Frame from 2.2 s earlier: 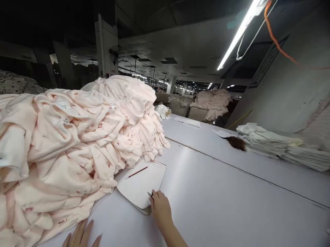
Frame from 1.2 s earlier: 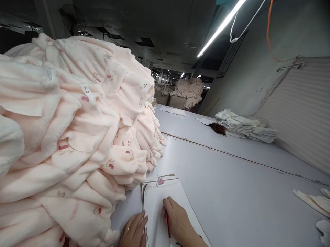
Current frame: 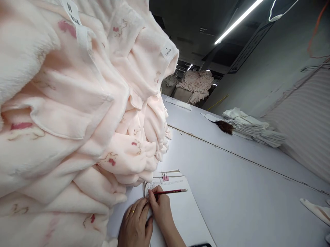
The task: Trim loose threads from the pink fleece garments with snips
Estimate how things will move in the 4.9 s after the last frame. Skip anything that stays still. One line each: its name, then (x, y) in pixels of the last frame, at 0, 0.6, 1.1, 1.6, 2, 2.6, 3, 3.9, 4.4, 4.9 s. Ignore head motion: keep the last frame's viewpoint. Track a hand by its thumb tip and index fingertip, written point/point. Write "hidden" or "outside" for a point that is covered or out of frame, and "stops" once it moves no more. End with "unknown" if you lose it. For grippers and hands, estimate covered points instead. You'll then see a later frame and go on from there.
red pencil: (169, 192) (178, 192) (176, 191) (182, 192) outside outside outside (178, 192) (172, 190) (173, 190)
clipped paper notepad: (176, 213) (176, 213) (176, 213) (176, 213) (185, 235) (184, 236) (183, 232) (183, 221) stops
left hand: (147, 217)/(151, 203) (149, 234)/(151, 204) (151, 232)/(153, 205) outside/(157, 211) outside/(157, 211) outside/(157, 212) outside/(157, 212) (152, 228)/(157, 212) stops
right hand: (150, 189)/(151, 197) (158, 186)/(159, 192) (158, 185)/(160, 194) (164, 182)/(160, 186) outside outside outside (157, 184)/(158, 191) (155, 186)/(157, 194) (157, 186)/(159, 194)

